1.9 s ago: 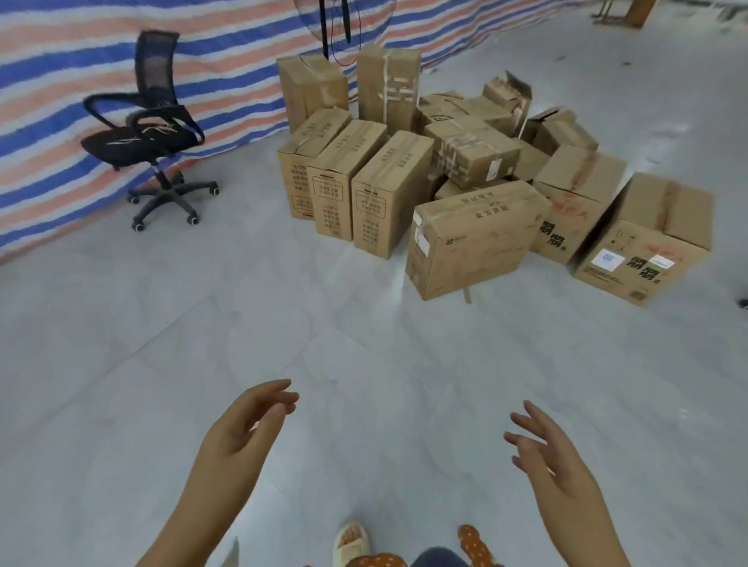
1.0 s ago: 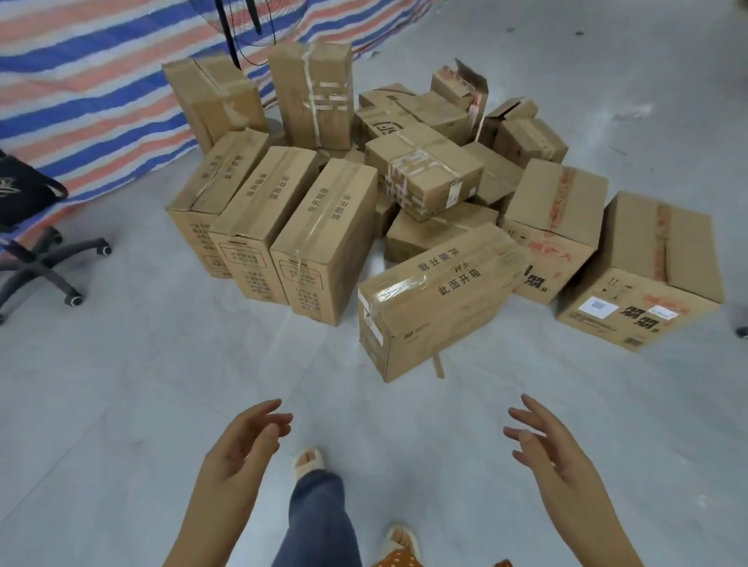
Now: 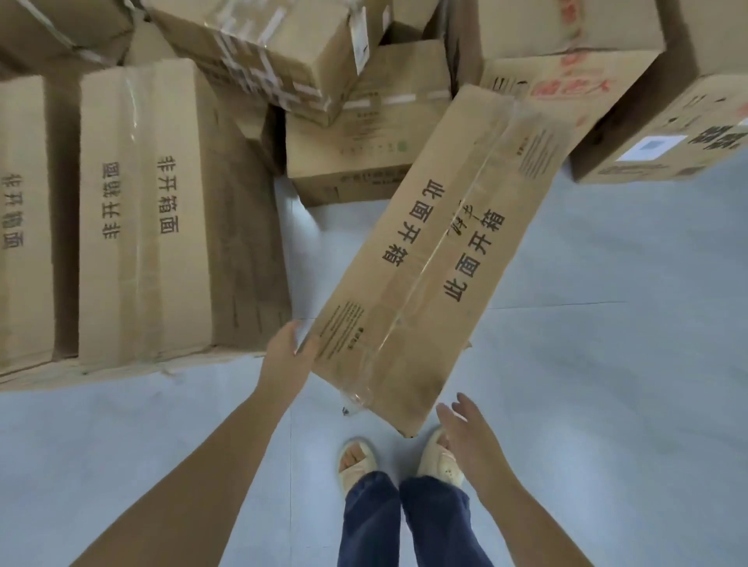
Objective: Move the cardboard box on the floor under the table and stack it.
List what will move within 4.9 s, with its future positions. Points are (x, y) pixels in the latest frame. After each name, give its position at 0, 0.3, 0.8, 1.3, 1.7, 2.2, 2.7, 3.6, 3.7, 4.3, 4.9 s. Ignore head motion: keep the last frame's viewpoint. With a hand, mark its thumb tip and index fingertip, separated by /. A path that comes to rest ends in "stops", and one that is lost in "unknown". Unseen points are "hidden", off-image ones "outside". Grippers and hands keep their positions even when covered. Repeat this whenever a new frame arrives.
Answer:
long cardboard box with white labels: (438, 257) (454, 253) (449, 293) (437, 316) (421, 323) outside hidden hidden hidden hidden hidden
left hand: (315, 338)/(308, 337) (329, 338)/(330, 342) (351, 365)/(353, 374) (370, 273)/(364, 301) (276, 346)/(291, 347) unknown
right hand: (437, 403)/(453, 391) (416, 397)/(428, 389) (553, 408)/(539, 409) (552, 305)/(550, 320) (610, 383)/(578, 355) unknown

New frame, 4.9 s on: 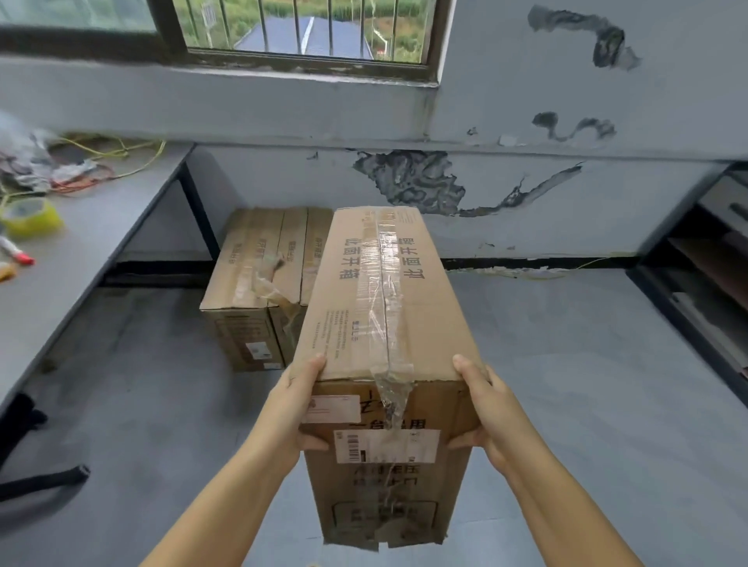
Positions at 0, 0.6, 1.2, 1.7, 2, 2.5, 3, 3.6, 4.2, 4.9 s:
long cardboard box with white labels: (383, 360) (400, 250) (381, 259) (361, 252) (361, 253) (363, 260) (363, 260) (363, 260) hidden hidden
left hand: (317, 356)/(321, 357) (367, 233)/(364, 241) (363, 285)/(359, 283) (343, 298)/(345, 302) (343, 297)/(343, 300) (339, 233)/(335, 228) (349, 191)/(349, 193) (436, 234)/(457, 238) outside unknown
right hand: (457, 357)/(453, 354) (442, 230)/(440, 236) (413, 285)/(415, 281) (388, 289)/(388, 282) (390, 295)/(389, 288) (413, 238)/(408, 226) (463, 207)/(463, 214) (500, 373)/(541, 393) unknown

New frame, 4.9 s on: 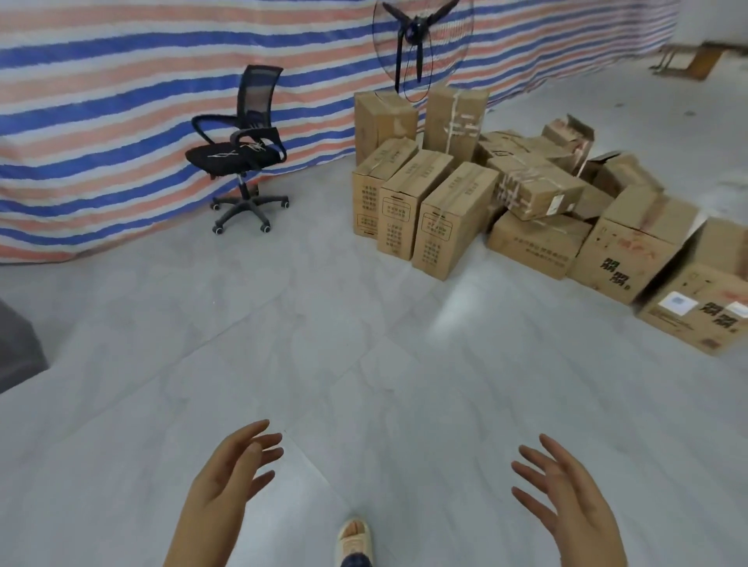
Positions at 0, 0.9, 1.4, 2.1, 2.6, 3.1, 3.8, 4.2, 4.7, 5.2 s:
long taped cardboard box: (456, 217) (456, 217) (456, 217) (456, 217) (460, 212) (460, 203) (459, 199) (468, 141) (425, 77) (328, 163)
left hand: (252, 447)/(273, 427) (378, 173)/(387, 167) (399, 137)/(405, 136) (435, 164)/(436, 167) (430, 198)/(427, 204) (445, 158)/(445, 159) (446, 141)/(445, 147) (442, 81)/(442, 85) (407, 44)/(407, 49) (333, 116)/(335, 127)
right hand: (557, 493)/(527, 439) (508, 162)/(508, 176) (498, 159)/(498, 156) (475, 182)/(476, 185) (460, 211)/(461, 215) (482, 169)/(478, 167) (481, 146)/(481, 153) (484, 82)/(486, 87) (463, 32)/(468, 34) (376, 95)/(372, 103)

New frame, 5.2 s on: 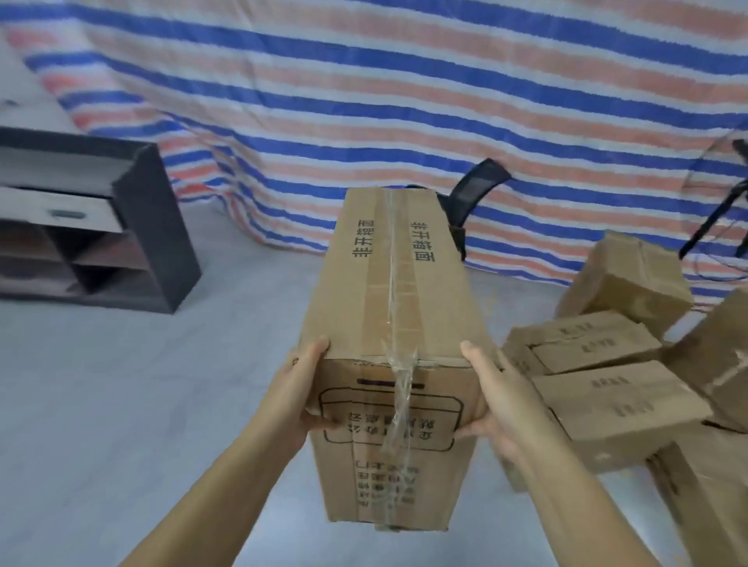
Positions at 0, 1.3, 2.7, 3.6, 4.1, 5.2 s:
long taped cardboard box: (393, 345) outside outside outside outside outside
left hand: (327, 340)/(334, 353) outside unknown
right hand: (460, 341)/(470, 335) outside outside outside outside unknown

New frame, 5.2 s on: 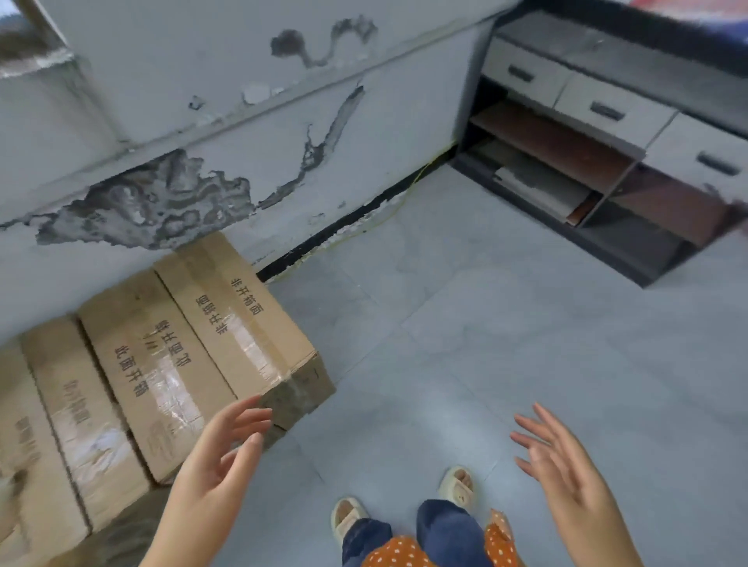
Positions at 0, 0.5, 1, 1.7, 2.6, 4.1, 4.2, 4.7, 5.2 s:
left hand: (259, 434)/(268, 401) outside/(699, 518) outside unknown
right hand: (545, 468)/(532, 406) outside unknown

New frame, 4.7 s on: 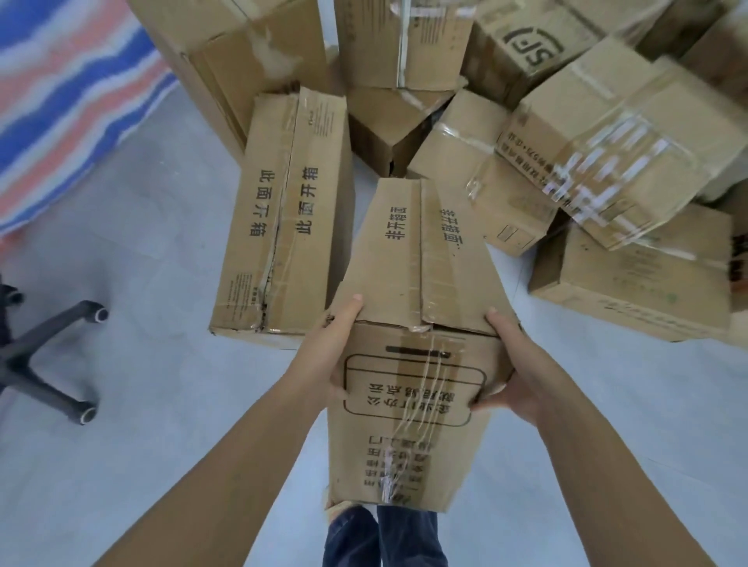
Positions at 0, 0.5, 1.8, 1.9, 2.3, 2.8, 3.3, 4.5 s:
long taped cardboard box: (415, 333) (431, 339) hidden hidden hidden hidden hidden hidden
left hand: (359, 292)/(352, 309) (336, 344)/(332, 348) unknown
right hand: (484, 310)/(483, 317) (569, 371)/(564, 368) unknown

